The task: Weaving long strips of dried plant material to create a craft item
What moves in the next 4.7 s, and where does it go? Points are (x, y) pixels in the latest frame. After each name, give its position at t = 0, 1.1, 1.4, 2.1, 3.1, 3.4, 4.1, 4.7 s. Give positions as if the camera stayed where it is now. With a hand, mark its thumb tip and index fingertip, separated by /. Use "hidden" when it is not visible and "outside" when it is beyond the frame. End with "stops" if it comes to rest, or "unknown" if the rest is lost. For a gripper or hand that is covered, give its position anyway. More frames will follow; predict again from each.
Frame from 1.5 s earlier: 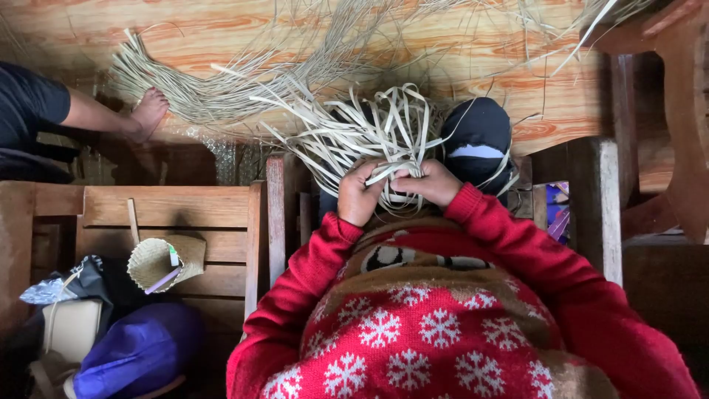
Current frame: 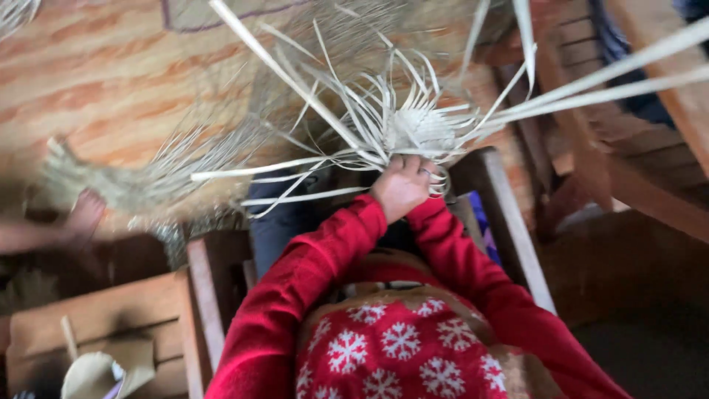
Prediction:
partly woven straw basket with loose strips: (414, 135) (409, 105) (316, 124) (301, 159) (305, 170) (306, 171) (309, 173) (301, 176)
left hand: (428, 175)/(424, 170) (411, 129)/(412, 131) (313, 126)/(309, 124) (296, 179)/(292, 166) (310, 191)/(309, 188) (314, 191)/(312, 186) (317, 194)/(316, 189) (311, 197)/(312, 192)
right hand: (443, 182)/(434, 183) (396, 99)/(387, 107) (320, 120)/(316, 129) (317, 168)/(311, 160) (314, 180)/(316, 171) (315, 185)/(313, 175) (324, 184)/(326, 172) (318, 191)/(317, 180)

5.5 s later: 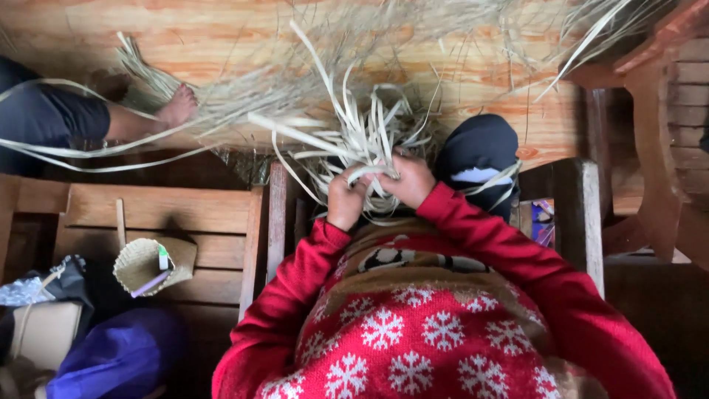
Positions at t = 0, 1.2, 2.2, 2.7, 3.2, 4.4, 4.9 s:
left hand: (371, 175)/(372, 167) (379, 174)/(373, 172) (369, 173)/(367, 169) (369, 155)/(365, 149) (142, 34)/(152, 44) (366, 166)/(359, 156) (195, 51)/(197, 34)
right hand: (374, 176)/(380, 162) (372, 174)/(377, 180) (371, 183)/(372, 171) (368, 213)/(372, 169) (399, 201)/(399, 210) (432, 191)/(421, 145) (382, 207)/(395, 207)

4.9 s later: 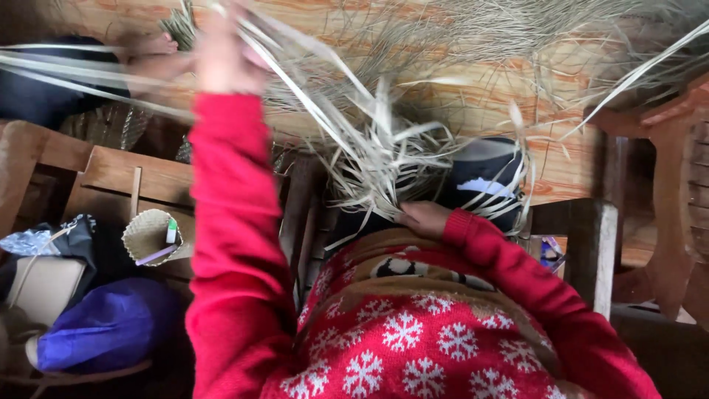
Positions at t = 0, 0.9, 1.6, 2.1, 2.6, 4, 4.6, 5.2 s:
partly woven straw basket with loose strips: (379, 166) (382, 154) (385, 161) (394, 165) (385, 162) stops
left hand: (245, 39)/(250, 23) (409, 204)/(413, 181) (362, 179)/(357, 178) (386, 131)/(382, 137) (348, 177)/(351, 173) (386, 175)/(381, 170) (386, 191)/(387, 187) (384, 178)/(381, 176)
right hand: (393, 218)/(407, 220) (440, 200)/(455, 213) (427, 176)/(424, 167) (449, 154)/(451, 151) (464, 156)/(481, 147) (395, 190)/(397, 188) (382, 174)/(390, 173) (389, 187)/(391, 181)

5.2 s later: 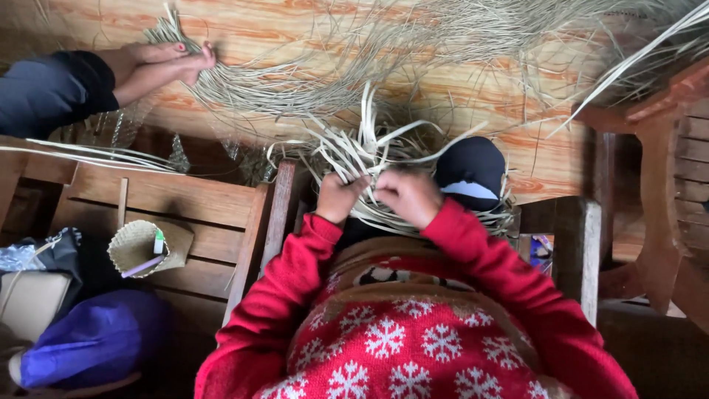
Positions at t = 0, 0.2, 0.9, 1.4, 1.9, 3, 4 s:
partly woven straw basket with loose strips: (369, 172) (369, 172) (371, 176) (369, 172) (375, 177) (381, 181) (378, 175)
left hand: (370, 182)/(367, 180) (376, 183)/(370, 175) (375, 180)/(372, 179) (216, 63)/(230, 75) (329, 135)/(355, 165) (385, 205)/(370, 228) (388, 184)/(382, 171)
right hand: (374, 191)/(376, 185) (370, 201)/(374, 200) (363, 232)/(376, 224) (371, 209)/(369, 204) (376, 220)/(383, 217) (371, 234)/(392, 229) (400, 186)/(393, 179)

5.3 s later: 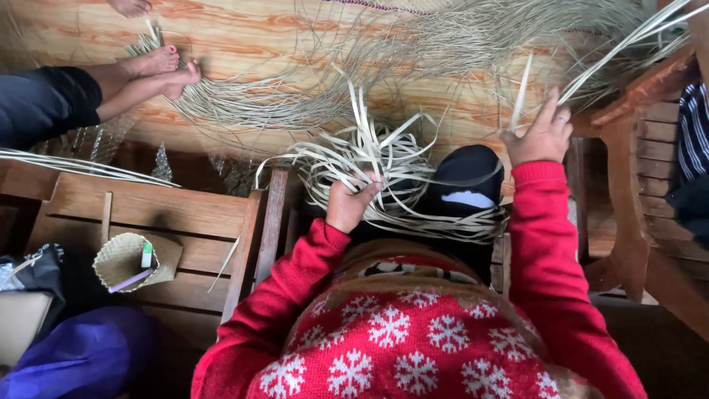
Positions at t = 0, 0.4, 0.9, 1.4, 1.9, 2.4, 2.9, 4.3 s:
left hand: (383, 186)/(381, 173) (386, 186)/(385, 165) (392, 183)/(389, 165) (384, 172)/(378, 155) (362, 210)/(358, 196) (383, 160)/(384, 160) (152, 130)/(154, 117) (380, 199)/(372, 189)
right hand: (501, 137)/(551, 90) (403, 164)/(403, 186) (408, 150)/(411, 146) (373, 182)/(362, 171) (385, 174)/(384, 170) (393, 171)/(393, 174) (389, 177)/(385, 175) (391, 188)/(372, 152)

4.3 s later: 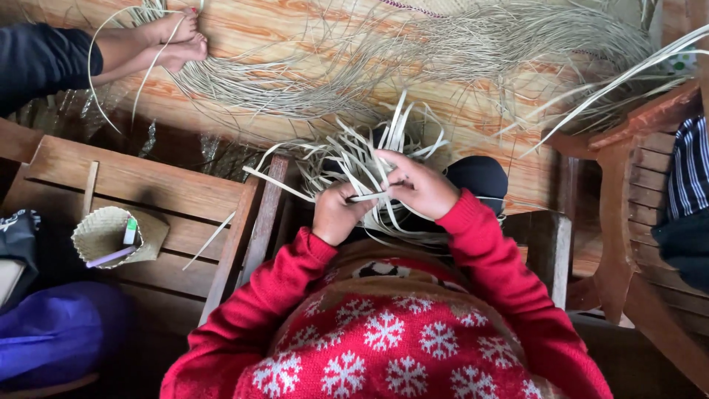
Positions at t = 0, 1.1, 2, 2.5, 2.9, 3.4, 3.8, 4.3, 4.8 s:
partly woven straw basket with loose strips: (374, 177) (378, 186) (379, 187) (379, 185) (385, 176) (388, 177) (386, 178) (389, 176) (390, 173)
left hand: (380, 199)/(373, 188) (377, 202)/(376, 197) (371, 207)/(367, 207) (366, 203)/(364, 206) (381, 197)/(378, 200) (390, 197)/(387, 200) (386, 209)/(385, 215) (386, 210)/(386, 212) (388, 211)/(386, 204)
right hand: (392, 189)/(377, 151) (386, 197)/(365, 164) (382, 183)/(368, 150) (405, 212)/(394, 207) (401, 196)/(402, 191) (397, 201)/(387, 172) (396, 200)/(387, 172) (396, 191)/(398, 178) (378, 204)/(380, 189)

